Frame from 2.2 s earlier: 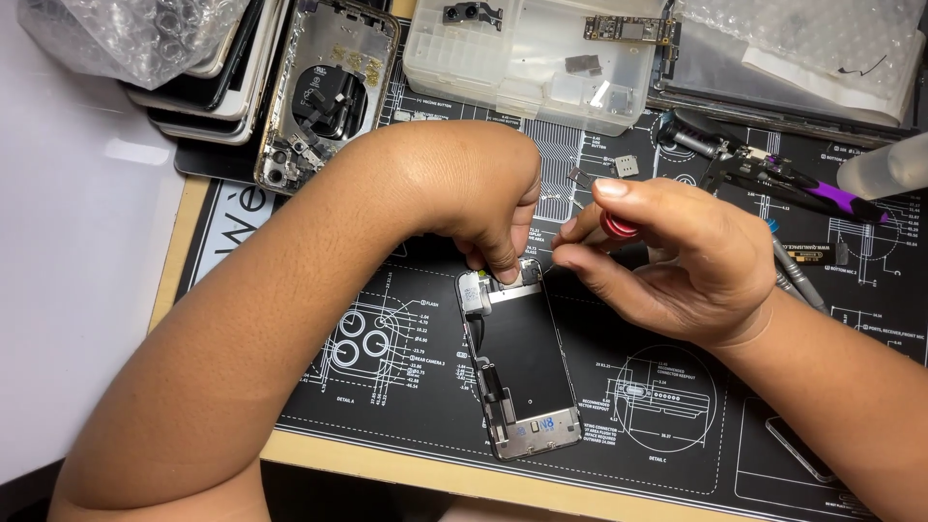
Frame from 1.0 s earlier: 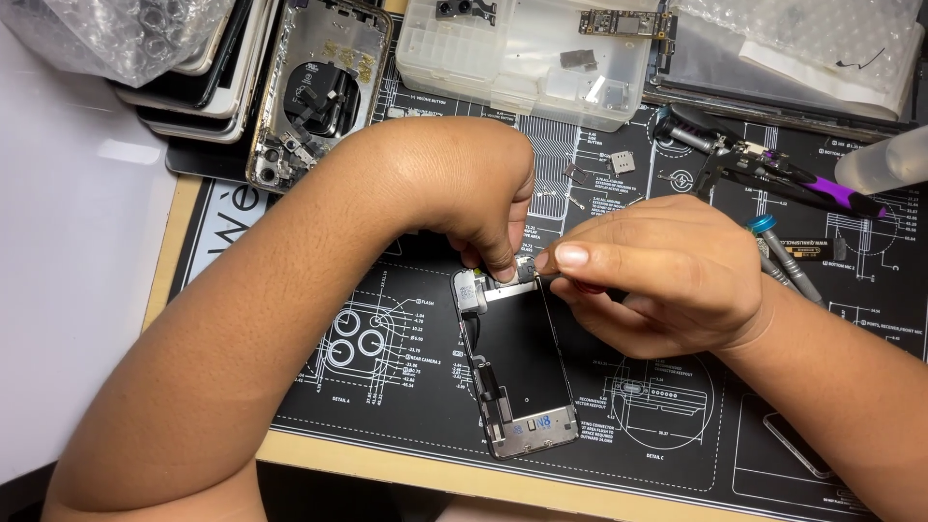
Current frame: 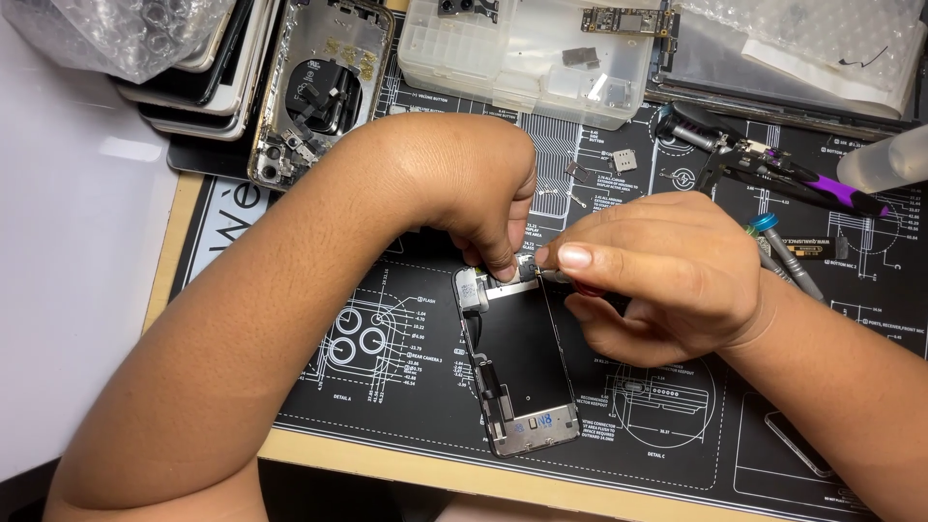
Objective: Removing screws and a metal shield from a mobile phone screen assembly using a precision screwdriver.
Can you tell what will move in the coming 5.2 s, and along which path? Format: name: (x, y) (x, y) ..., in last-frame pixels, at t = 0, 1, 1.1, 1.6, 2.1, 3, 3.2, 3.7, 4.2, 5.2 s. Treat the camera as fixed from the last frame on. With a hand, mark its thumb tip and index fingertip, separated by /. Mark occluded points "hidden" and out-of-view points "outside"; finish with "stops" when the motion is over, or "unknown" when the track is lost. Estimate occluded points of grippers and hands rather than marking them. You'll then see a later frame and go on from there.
left hand: (501, 289)/(501, 264) (505, 290)/(504, 266) (505, 288)/(504, 269) (503, 287)/(504, 266) (506, 301)/(489, 274) (513, 282)/(496, 263) (509, 285)/(501, 265) (509, 286)/(497, 267) (516, 283)/(486, 272) (477, 277)/(474, 268)

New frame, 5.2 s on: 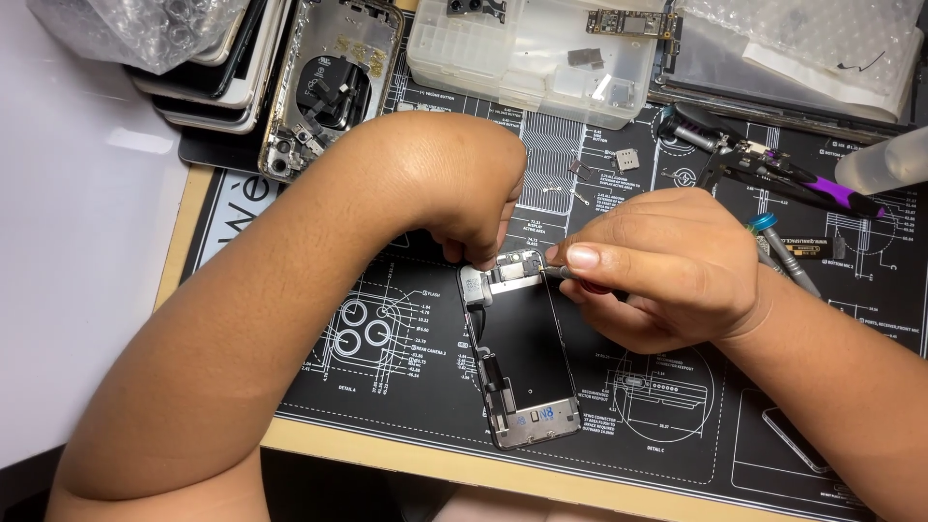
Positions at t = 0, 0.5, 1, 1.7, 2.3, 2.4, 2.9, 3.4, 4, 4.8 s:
gray precision screwdriver with red cap: (571, 274) (573, 271) (567, 274) (565, 261) (567, 267) (567, 269) (569, 265) (566, 263) (567, 259) (631, 223)
left hand: (482, 272)/(478, 263) (489, 283)/(477, 263) (492, 287)/(478, 267) (490, 285)/(478, 264) (484, 257)/(474, 263) (491, 256)/(473, 264) (498, 283)/(472, 265) (510, 284)/(475, 269) (514, 283)/(474, 267) (510, 273)/(476, 266)
right hand: (569, 276)/(572, 252) (570, 270)/(574, 246) (555, 278)/(564, 250) (567, 260)/(565, 233) (561, 265)/(569, 240) (562, 269)/(567, 240) (567, 263)/(570, 236) (565, 259)/(570, 234) (563, 258)/(570, 229) (599, 235)/(691, 169)

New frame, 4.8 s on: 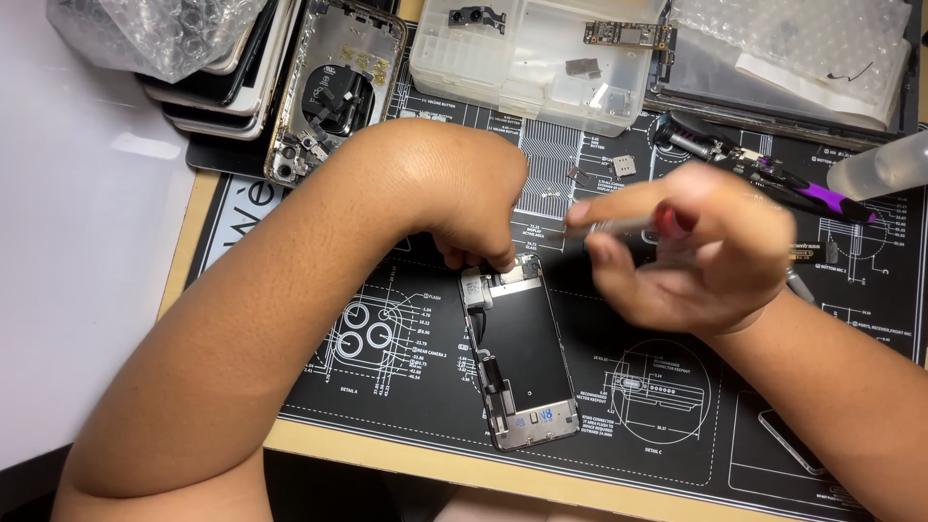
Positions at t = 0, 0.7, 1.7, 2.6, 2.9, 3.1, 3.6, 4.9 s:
gray precision screwdriver with red cap: (626, 226) (607, 91) (680, 90) (606, 133) (603, 133) (601, 134) (606, 136) (604, 141)
right hand: (596, 238)/(683, 174) (598, 92)/(609, 81) (665, 94)/(734, 13) (589, 142)/(637, 53) (589, 138)/(636, 55) (593, 139)/(630, 54) (610, 134)/(641, 55) (584, 143)/(630, 66)

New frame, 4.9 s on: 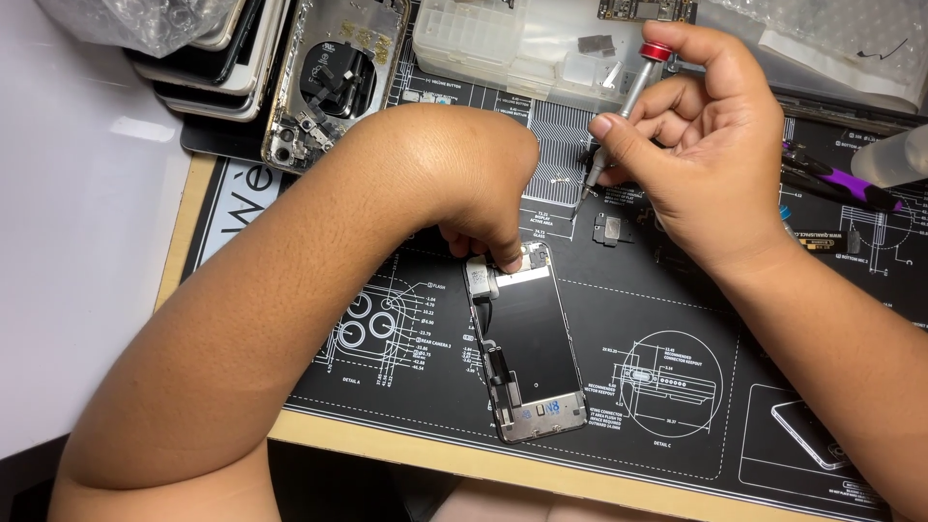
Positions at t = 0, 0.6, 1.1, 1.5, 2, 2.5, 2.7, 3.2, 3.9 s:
gray precision screwdriver with red cap: (619, 120) (619, 119) (620, 117) (615, 118) (617, 116) (578, 240) (542, 254) (531, 243) (523, 252)
left hand: (509, 273)/(481, 256) (510, 273)/(480, 253) (510, 273)/(480, 254) (509, 273)/(481, 254) (509, 271)/(479, 253) (483, 255)/(479, 251) stops
right hand: (598, 122)/(650, 38) (597, 118)/(651, 31) (604, 116)/(657, 27) (601, 120)/(649, 31) (601, 118)/(650, 28) (556, 261)/(626, 190) (527, 270)/(560, 223) (518, 259)/(548, 206) (513, 266)/(547, 223)

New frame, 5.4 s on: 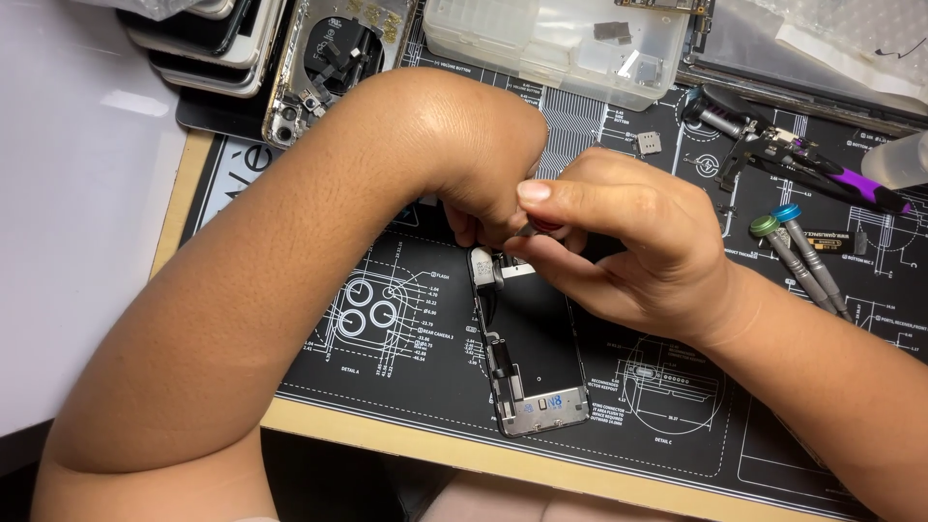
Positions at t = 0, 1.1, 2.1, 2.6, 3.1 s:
gray precision screwdriver with red cap: (535, 226) (529, 235) (538, 235) (595, 205) (654, 175)
left hand: (502, 234)/(485, 247) (504, 245)/(479, 247) (483, 238)/(480, 230) (498, 225)/(475, 224) (512, 271)/(485, 254)
right hand: (519, 235)/(536, 189) (525, 243)/(537, 210) (550, 248)/(545, 205) (547, 250)/(531, 217) (675, 222)/(655, 206)

